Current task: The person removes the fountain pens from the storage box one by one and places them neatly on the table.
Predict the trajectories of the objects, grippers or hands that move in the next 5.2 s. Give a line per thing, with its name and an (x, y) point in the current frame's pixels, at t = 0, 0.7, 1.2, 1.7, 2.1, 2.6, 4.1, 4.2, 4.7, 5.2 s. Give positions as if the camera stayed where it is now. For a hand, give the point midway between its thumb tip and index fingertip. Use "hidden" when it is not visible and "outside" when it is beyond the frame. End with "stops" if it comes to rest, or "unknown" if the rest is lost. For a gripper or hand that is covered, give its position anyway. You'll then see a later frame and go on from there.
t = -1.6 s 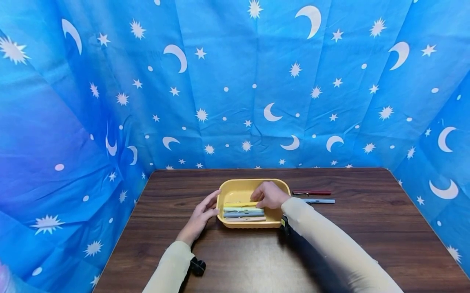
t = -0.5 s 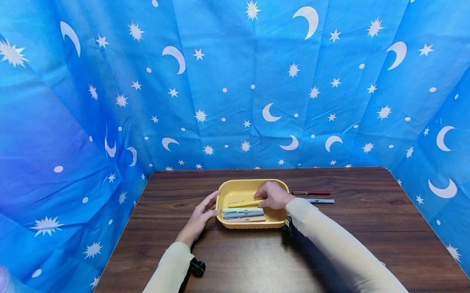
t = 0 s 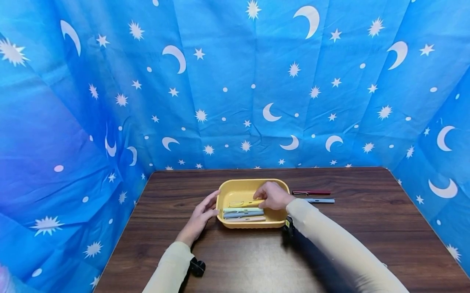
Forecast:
yellow fountain pen: (248, 203) (249, 202) (250, 201) (251, 201) (252, 198) (257, 195) (288, 188) (292, 188) (311, 192) (316, 200)
right hand: (246, 201) (244, 201) (245, 200) (245, 199) (246, 196) (251, 194) (283, 189) (287, 188) (306, 193) (312, 200)

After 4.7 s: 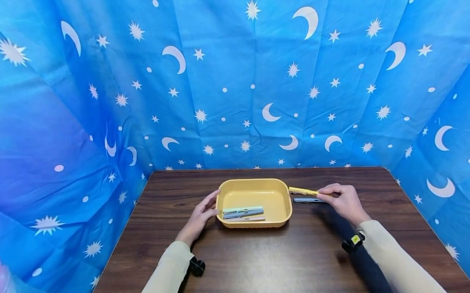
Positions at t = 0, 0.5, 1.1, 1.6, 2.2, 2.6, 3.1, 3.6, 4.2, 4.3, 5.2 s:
yellow fountain pen: (310, 192) (316, 200) (316, 208) stops
right hand: (305, 192) (311, 200) (311, 206) stops

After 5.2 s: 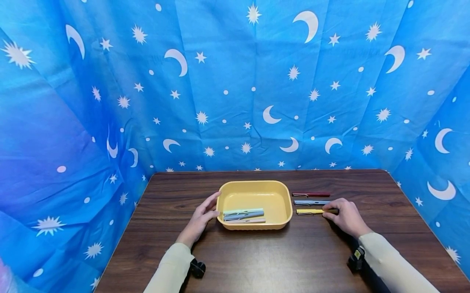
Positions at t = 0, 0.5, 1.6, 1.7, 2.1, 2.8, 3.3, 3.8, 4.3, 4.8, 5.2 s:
right hand: (311, 210) (310, 205) (288, 188) (284, 187) (268, 185) (249, 185) (237, 187) (235, 191) (235, 198) (238, 204) (239, 206)

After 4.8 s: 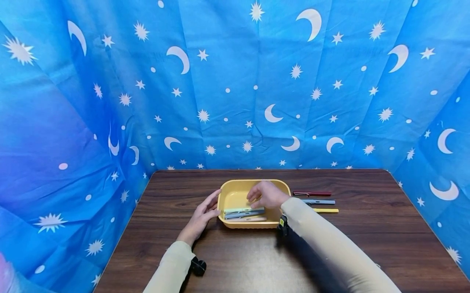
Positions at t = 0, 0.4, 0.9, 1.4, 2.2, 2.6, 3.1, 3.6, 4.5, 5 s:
pale mint green fountain pen: (245, 209) (245, 209) (244, 209) (244, 209) (246, 205) (247, 202) (253, 199) (263, 195) (274, 194) (289, 194)
right hand: (239, 202) (240, 204) (243, 206) (242, 206) (243, 200) (245, 198) (251, 196) (262, 194) (272, 193) (288, 193)

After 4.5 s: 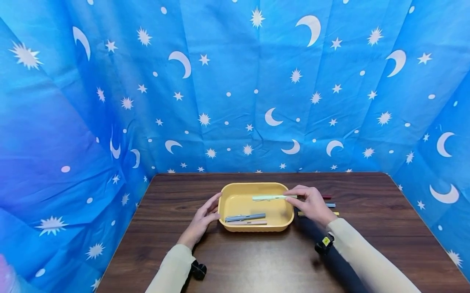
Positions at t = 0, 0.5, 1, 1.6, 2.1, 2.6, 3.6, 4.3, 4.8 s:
pale mint green fountain pen: (275, 197) (289, 197) (302, 202) (316, 208) (322, 214) (320, 222) stops
right hand: (273, 195) (289, 196) (301, 201) (317, 207) (321, 214) (319, 220) stops

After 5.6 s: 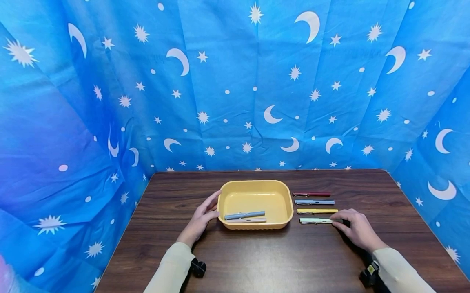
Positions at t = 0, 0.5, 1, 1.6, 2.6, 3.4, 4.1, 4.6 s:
right hand: (318, 219) (319, 218) (321, 207) (306, 193) (273, 184) (247, 185) (240, 189) (241, 198)

